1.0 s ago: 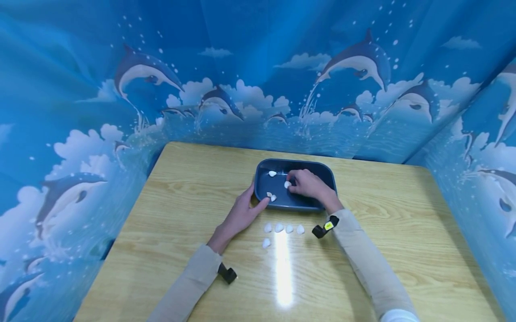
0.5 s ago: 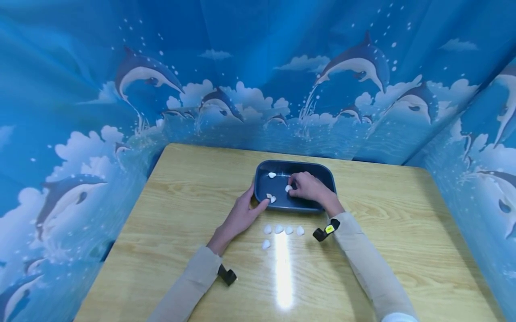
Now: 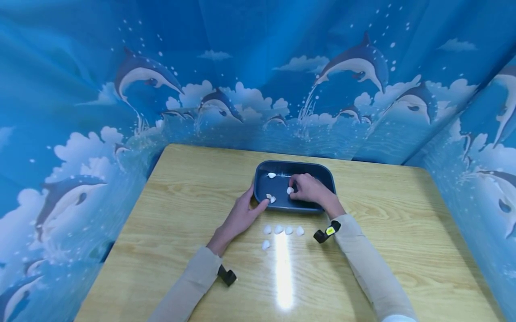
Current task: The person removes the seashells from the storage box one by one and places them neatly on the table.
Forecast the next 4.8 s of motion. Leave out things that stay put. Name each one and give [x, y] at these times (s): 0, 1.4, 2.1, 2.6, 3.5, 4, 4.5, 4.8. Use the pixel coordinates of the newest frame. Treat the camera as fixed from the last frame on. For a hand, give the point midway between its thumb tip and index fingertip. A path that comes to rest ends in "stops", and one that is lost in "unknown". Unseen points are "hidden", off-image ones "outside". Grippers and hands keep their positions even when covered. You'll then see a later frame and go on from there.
white seashell: [289, 191] [293, 195] [293, 207] [289, 220] [279, 244] stops
right hand: [289, 191] [293, 197] [293, 209] [288, 222] [279, 245] [279, 245] [278, 237] [283, 221]

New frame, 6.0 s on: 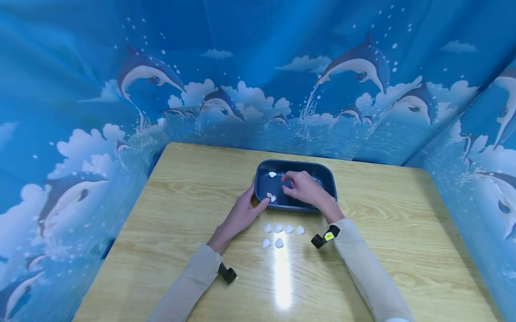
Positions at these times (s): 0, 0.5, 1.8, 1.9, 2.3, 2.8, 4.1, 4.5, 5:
white seashell: [272, 174] [272, 174] [272, 178] [272, 178] [274, 180] [278, 180] [282, 186] [285, 188] [287, 190]
right hand: [281, 185] [278, 178] [271, 179] [271, 179] [273, 183] [283, 183] [282, 186] [284, 188] [287, 191]

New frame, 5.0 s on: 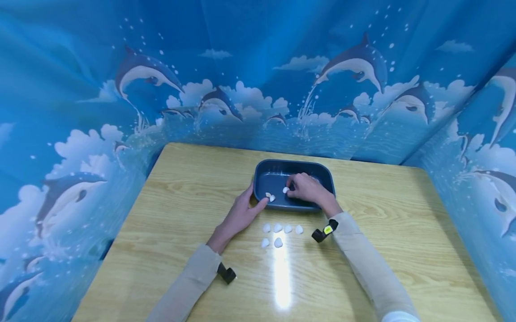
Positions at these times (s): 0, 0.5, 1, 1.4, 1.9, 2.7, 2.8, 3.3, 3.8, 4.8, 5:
white seashell: [285, 190] [288, 190] [290, 190] [292, 189] [292, 198] [293, 215] [294, 217] [293, 229] [289, 239] stops
right hand: [286, 191] [288, 191] [291, 191] [293, 190] [293, 200] [295, 218] [296, 220] [295, 231] [290, 241] [287, 235] [286, 223]

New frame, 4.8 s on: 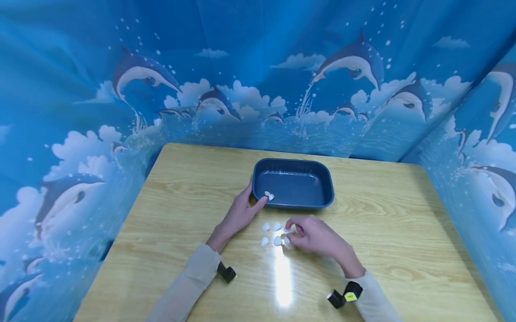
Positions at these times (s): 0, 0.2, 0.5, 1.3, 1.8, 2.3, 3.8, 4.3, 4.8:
small white and grey seashell: [271, 197] [271, 197] [271, 197] [271, 197] [270, 197] [276, 191] [283, 189] stops
right hand: [286, 234] [285, 221] [286, 197] [273, 194] [270, 197] [274, 192] [282, 189] stops

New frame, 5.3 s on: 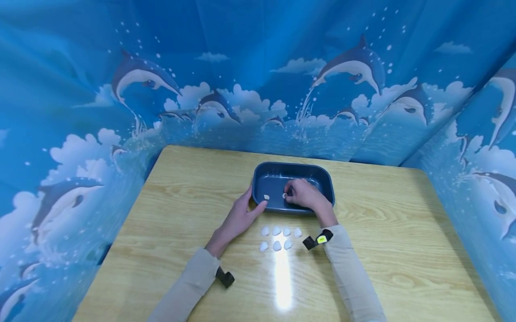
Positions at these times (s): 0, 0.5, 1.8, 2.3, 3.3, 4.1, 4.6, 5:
small white and grey seashell: [285, 195] [285, 196] [284, 197] [285, 196] [288, 200] [300, 215] [304, 226] [307, 231]
right hand: [283, 197] [283, 197] [283, 198] [284, 197] [289, 201] [300, 216] [306, 228] [308, 233]

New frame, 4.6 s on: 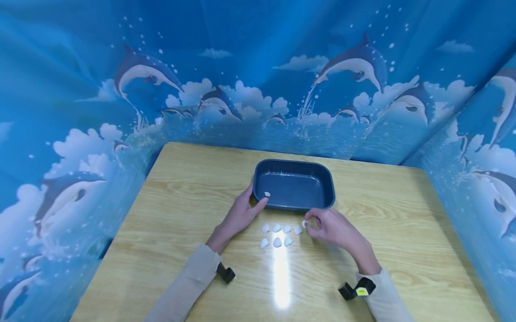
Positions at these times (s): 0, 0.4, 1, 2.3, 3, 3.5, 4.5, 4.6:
right hand: [307, 225] [308, 230] [310, 232] [298, 205] [280, 195] [269, 194] [272, 197] [273, 197]

